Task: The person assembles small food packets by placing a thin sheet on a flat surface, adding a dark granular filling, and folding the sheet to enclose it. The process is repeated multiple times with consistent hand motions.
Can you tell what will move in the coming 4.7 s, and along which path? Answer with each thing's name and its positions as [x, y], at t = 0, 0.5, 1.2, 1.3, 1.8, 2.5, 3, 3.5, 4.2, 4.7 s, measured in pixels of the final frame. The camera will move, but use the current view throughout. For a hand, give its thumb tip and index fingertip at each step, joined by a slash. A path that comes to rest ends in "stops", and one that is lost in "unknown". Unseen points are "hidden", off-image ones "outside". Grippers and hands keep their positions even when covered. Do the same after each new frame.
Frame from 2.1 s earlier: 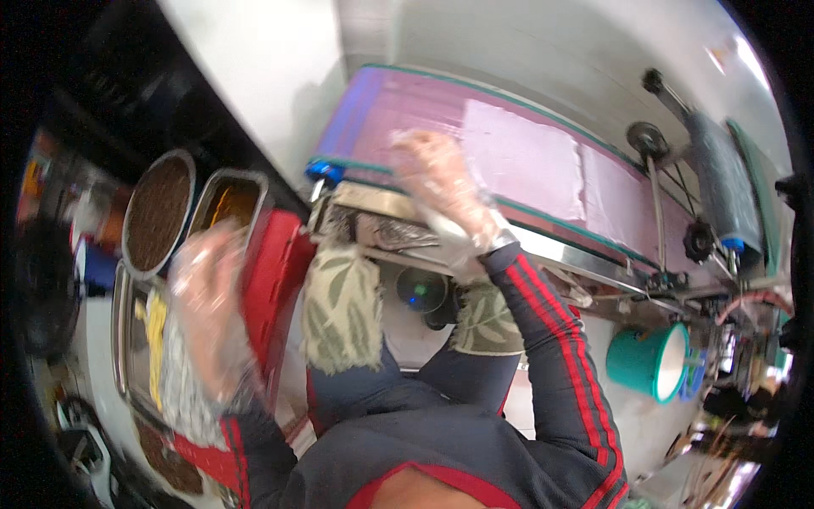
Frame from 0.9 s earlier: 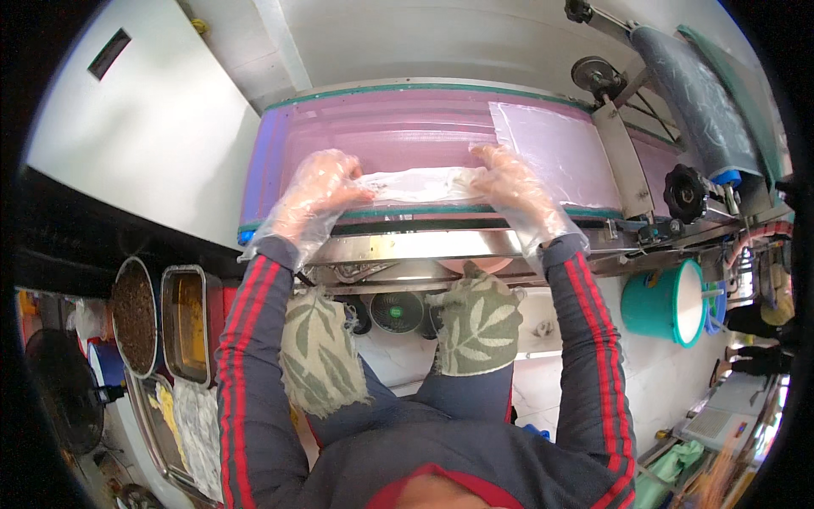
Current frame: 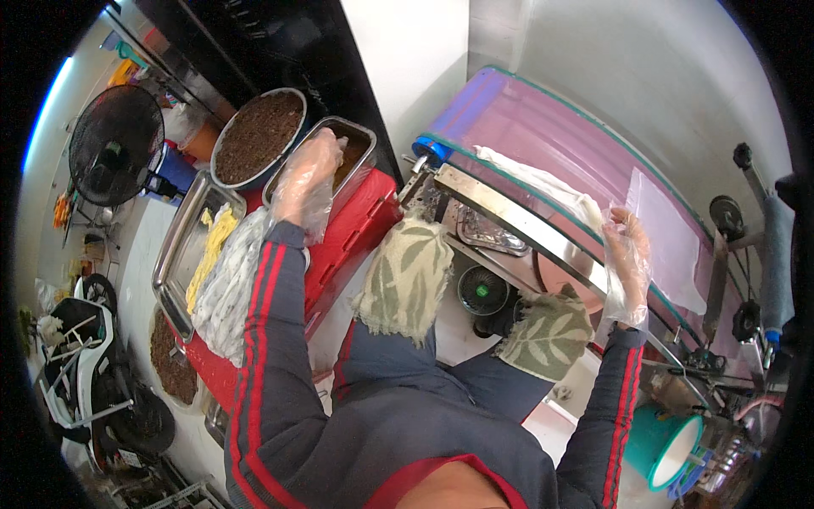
thin white rice sheet: [541, 182] [541, 182] [403, 202] [285, 232] [124, 354] hidden hidden hidden hidden hidden
thin white rice sheet: [666, 239] [666, 239] [666, 239] [666, 239] [666, 239] [666, 239] [666, 239] [666, 239] [666, 239] [562, 161]
left hand: [336, 141]/[328, 145] [584, 233]/[593, 213] [362, 165]/[371, 145] [248, 227]/[253, 193] [96, 358]/[101, 344] [153, 323]/[154, 313] [247, 162]/[241, 161] [344, 87]/[351, 76] [532, 92]/[522, 92] [551, 135]/[536, 129]
right hand: [608, 227]/[613, 213] [598, 226]/[605, 211] [544, 227]/[548, 205] [548, 224]/[557, 203] [556, 213]/[569, 185] [571, 211]/[581, 183] [581, 258]/[601, 235] [593, 267]/[607, 244] [619, 176]/[634, 160] [598, 171]/[602, 174]

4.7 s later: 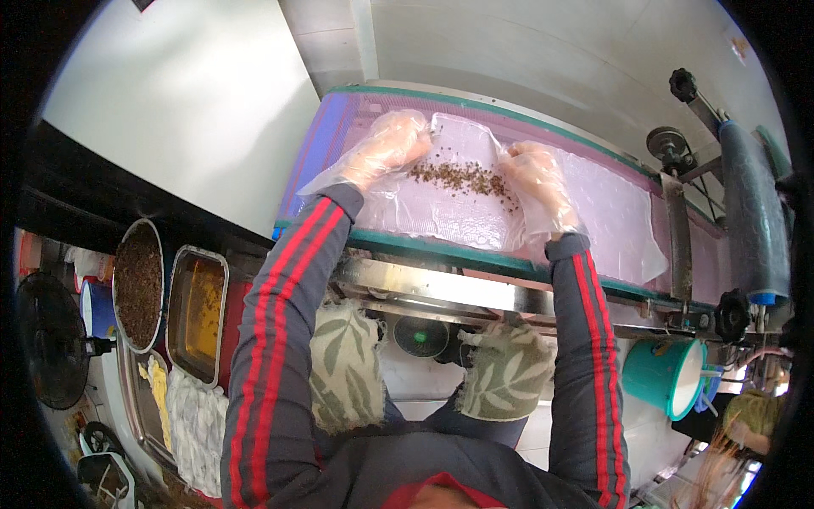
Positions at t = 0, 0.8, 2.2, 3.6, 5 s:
thin white rice sheet: [455, 181] [426, 213] [345, 249] hidden hidden
thin white rice sheet: [610, 219] [610, 219] [610, 219] [610, 219] [440, 184]
left hand: [435, 143]/[416, 140] [394, 211]/[388, 202] [323, 273]/[324, 226] [161, 288]/[156, 289] [415, 115]/[400, 115]
right hand: [507, 159]/[513, 158] [474, 223]/[474, 214] [433, 200]/[430, 196] [261, 350]/[240, 335] [506, 161]/[510, 153]

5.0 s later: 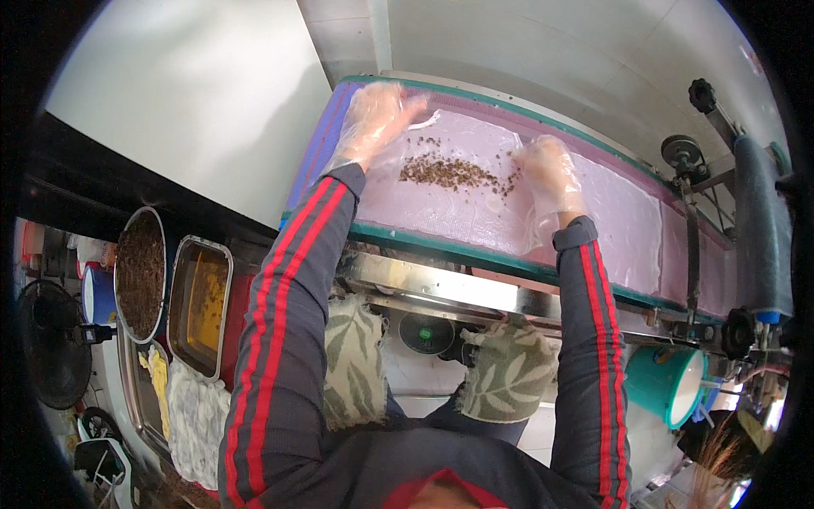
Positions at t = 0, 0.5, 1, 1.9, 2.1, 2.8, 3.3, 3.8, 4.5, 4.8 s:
thin white rice sheet: [452, 181] [458, 180] [425, 198] [388, 209] [411, 207] [198, 343] [179, 398] hidden hidden hidden
thin white rice sheet: [618, 229] [618, 229] [618, 229] [618, 229] [618, 229] [618, 229] [618, 229] [618, 229] [618, 229] [462, 179]
left hand: [430, 110]/[414, 108] [413, 153]/[399, 158] [397, 193]/[394, 182] [218, 234]/[221, 230] [384, 223]/[386, 205] [186, 404]/[176, 373] [145, 358]/[133, 337] [154, 247]/[156, 235] [471, 145]/[470, 130] [427, 116]/[426, 114]
right hand: [520, 161]/[524, 153] [504, 179]/[517, 177] [478, 200]/[477, 191] [504, 235]/[505, 214] [462, 217]/[458, 192] [235, 330]/[221, 320] [220, 377]/[196, 371] [330, 328]/[315, 313] [526, 212]/[531, 191] [507, 142]/[519, 136]

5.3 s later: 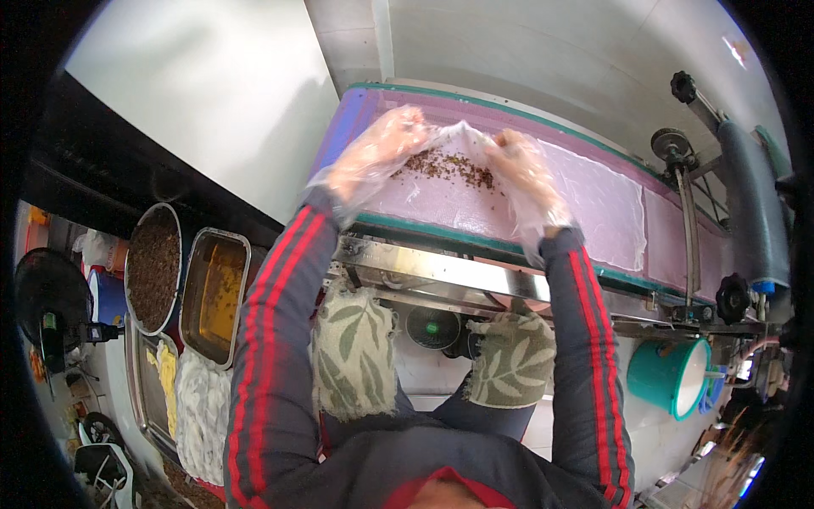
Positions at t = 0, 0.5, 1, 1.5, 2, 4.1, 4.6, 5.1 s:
thin white rice sheet: [450, 176] [433, 191] [402, 206] [391, 204] [392, 198] hidden hidden hidden
thin white rice sheet: [595, 204] [595, 204] [595, 204] [595, 204] [595, 204] [595, 204] [445, 171] [445, 191]
left hand: [428, 141]/[417, 142] [398, 189]/[392, 183] [322, 210]/[318, 202] [239, 233]/[238, 232] [358, 208]/[354, 198] [450, 127]/[446, 120] [426, 109]/[415, 104] [414, 155]/[404, 155]
right hand: [488, 153]/[498, 151] [481, 203]/[477, 198] [491, 204]/[486, 194] [501, 216]/[503, 194] [442, 201]/[434, 193] [525, 201]/[524, 190] [503, 142]/[513, 138] [490, 168]/[497, 164]

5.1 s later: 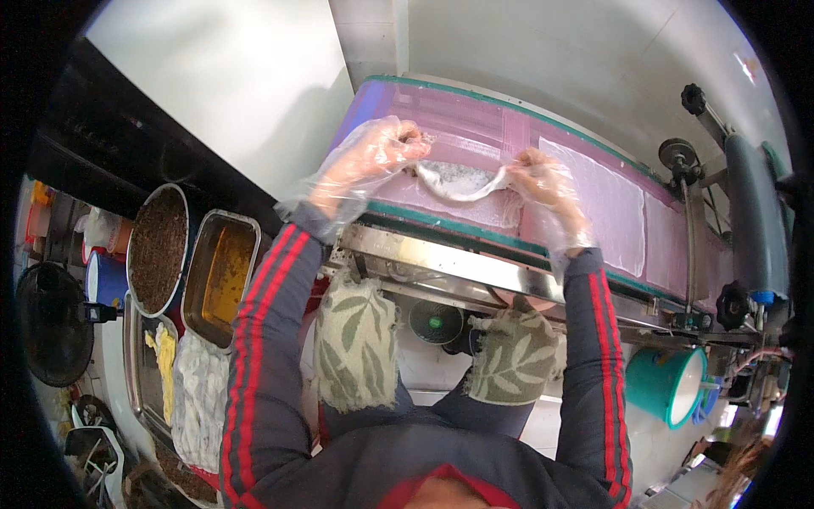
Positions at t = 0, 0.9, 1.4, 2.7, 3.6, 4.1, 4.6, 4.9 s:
thin white rice sheet: [458, 185] [412, 195] [409, 195] [181, 370] hidden hidden hidden hidden
thin white rice sheet: [598, 206] [598, 206] [598, 206] [598, 206] [598, 206] [466, 168] [463, 167] [447, 178]
left hand: [426, 149]/[417, 149] [291, 196]/[285, 187] [318, 197]/[316, 187] [154, 380]/[143, 365] [472, 165]/[469, 149] [412, 97]/[404, 95] [453, 134]/[437, 135] [420, 150]/[415, 146]
right hand: [500, 166]/[507, 163] [506, 217]/[502, 197] [487, 219]/[486, 193] [218, 353]/[190, 344] [425, 294]/[419, 272] [529, 146]/[539, 136] [490, 145]/[502, 150] [485, 167]/[491, 162]

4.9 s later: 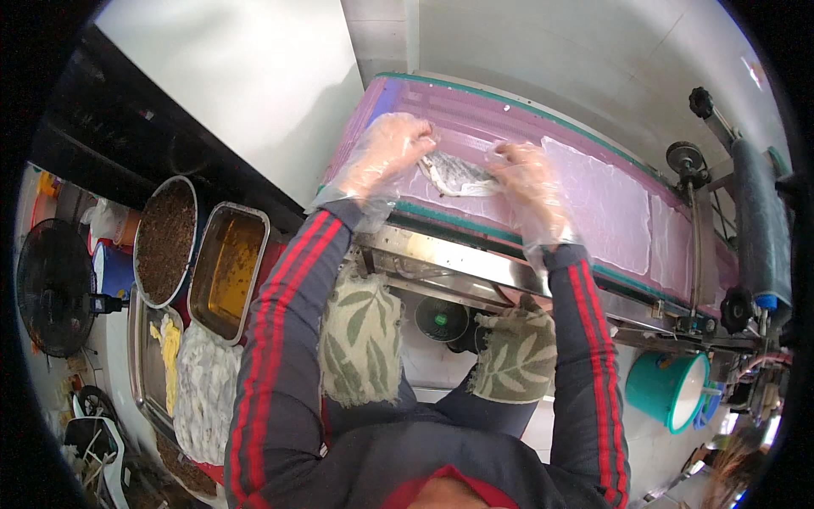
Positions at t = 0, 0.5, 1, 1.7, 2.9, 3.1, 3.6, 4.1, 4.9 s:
thin white rice sheet: [458, 176] [451, 193] [418, 187] [417, 188] hidden hidden hidden hidden hidden
thin white rice sheet: [600, 204] [600, 204] [600, 204] [600, 204] [600, 204] [600, 204] [600, 204] [470, 168] [454, 175]
left hand: [432, 147]/[426, 143] [416, 187]/[416, 180] [241, 219]/[233, 222] [392, 189]/[387, 181] [190, 241]/[184, 223] [185, 233]/[184, 223] [492, 180]/[485, 170] [415, 98]/[409, 96] [426, 147]/[418, 146]
right hand: [495, 167]/[501, 161] [494, 205]/[490, 197] [515, 225]/[517, 206] [456, 193]/[450, 186] [249, 346]/[222, 321] [327, 304]/[310, 276] [455, 288]/[455, 259] [528, 143]/[538, 134] [498, 159]/[504, 157]

